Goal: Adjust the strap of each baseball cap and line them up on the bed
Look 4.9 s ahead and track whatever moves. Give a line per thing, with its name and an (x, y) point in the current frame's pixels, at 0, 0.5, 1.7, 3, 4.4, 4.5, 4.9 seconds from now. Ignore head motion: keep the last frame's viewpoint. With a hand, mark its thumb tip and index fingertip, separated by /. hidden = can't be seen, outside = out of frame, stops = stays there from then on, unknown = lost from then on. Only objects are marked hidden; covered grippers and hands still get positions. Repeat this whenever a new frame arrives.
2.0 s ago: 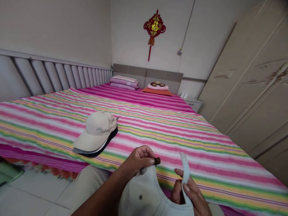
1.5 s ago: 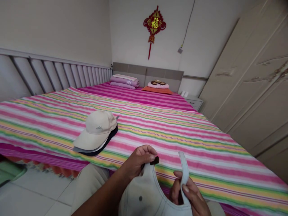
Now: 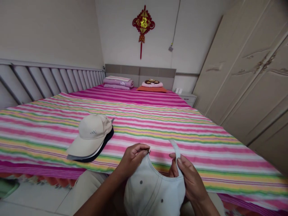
light blue baseball cap: (154, 189) (157, 184) (164, 160) (168, 159) stops
left hand: (147, 150)/(149, 148) (150, 156)/(155, 145) (159, 147)/(166, 134) (164, 147)/(169, 138) stops
right hand: (177, 158)/(171, 154) (190, 161)/(178, 159) (178, 140)/(176, 148) (174, 143)/(177, 151) (173, 141)/(171, 147) stops

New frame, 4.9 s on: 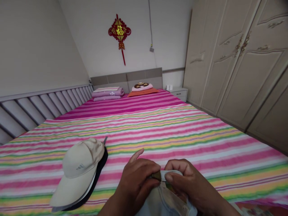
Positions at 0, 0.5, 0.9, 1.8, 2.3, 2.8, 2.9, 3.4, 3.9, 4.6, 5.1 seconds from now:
light blue baseball cap: (164, 202) (160, 203) (162, 204) (152, 208) (152, 208) (153, 207) (151, 206) (150, 207) (152, 208) (153, 213) outside
left hand: (157, 180)/(162, 170) (154, 180)/(158, 166) (153, 180)/(161, 169) (153, 181)/(153, 163) (150, 179)/(150, 169) (147, 176)/(148, 168) (145, 175)/(146, 167) (140, 172)/(142, 166) (136, 165)/(143, 160) (133, 164)/(133, 160) (149, 185)/(149, 196)
right hand: (165, 173)/(167, 181) (161, 171)/(165, 181) (160, 171)/(163, 180) (156, 172)/(159, 182) (159, 163)/(155, 180) (151, 171)/(153, 179) (151, 169)/(153, 181) (146, 171)/(151, 177) (148, 167)/(152, 171) (150, 180)/(156, 180) (153, 179)/(150, 177)

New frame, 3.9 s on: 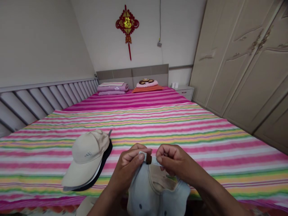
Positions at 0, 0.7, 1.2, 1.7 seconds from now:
light blue baseball cap: (158, 193) (159, 198) (164, 201) (163, 195)
left hand: (143, 154)/(150, 151) (140, 153)/(140, 150) (155, 173)/(154, 183) (149, 168)/(146, 176)
right hand: (155, 157)/(158, 161) (156, 170)/(162, 170) (161, 168)/(156, 166) (173, 166)/(176, 176)

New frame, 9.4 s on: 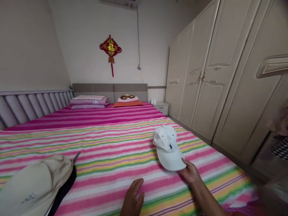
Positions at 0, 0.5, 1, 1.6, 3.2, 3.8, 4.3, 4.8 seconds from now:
light blue baseball cap: (168, 146) (174, 150) (173, 151) (173, 152) (145, 156) stops
beige baseball cap: (32, 188) (32, 188) (32, 188) (32, 188) (15, 210) (18, 181) (98, 185) (116, 193)
left hand: (141, 193)/(142, 181) (142, 197)/(145, 184) (143, 198)/(145, 185) (143, 200)/(146, 187) outside outside outside/(101, 206) outside
right hand: (179, 159)/(178, 153) (187, 161)/(187, 159) (186, 163)/(188, 162) (183, 169)/(186, 166) unknown

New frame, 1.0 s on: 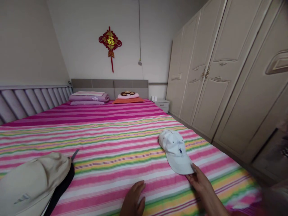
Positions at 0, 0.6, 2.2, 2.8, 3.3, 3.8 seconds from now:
light blue baseball cap: (175, 151) (175, 151) (146, 158) stops
beige baseball cap: (28, 188) (28, 188) (5, 212) (6, 183) (94, 187) (114, 196)
left hand: (142, 197)/(145, 184) (142, 199)/(146, 186) outside outside outside/(98, 207) outside
right hand: (188, 162)/(189, 162) (185, 169)/(188, 166) unknown

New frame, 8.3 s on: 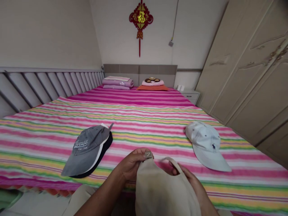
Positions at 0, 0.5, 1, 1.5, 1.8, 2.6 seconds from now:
beige baseball cap: (164, 191) (157, 190) (151, 192) (154, 191) stops
left hand: (149, 158)/(150, 157) (158, 150)/(160, 147) (161, 158)/(161, 153) (169, 163)/(164, 153) (167, 164)/(164, 158) (156, 156)/(157, 150)
right hand: (175, 163)/(173, 170) (202, 166)/(192, 164) (191, 156)/(183, 161) (167, 162)/(172, 164) (167, 159)/(170, 165) (172, 155)/(174, 166)

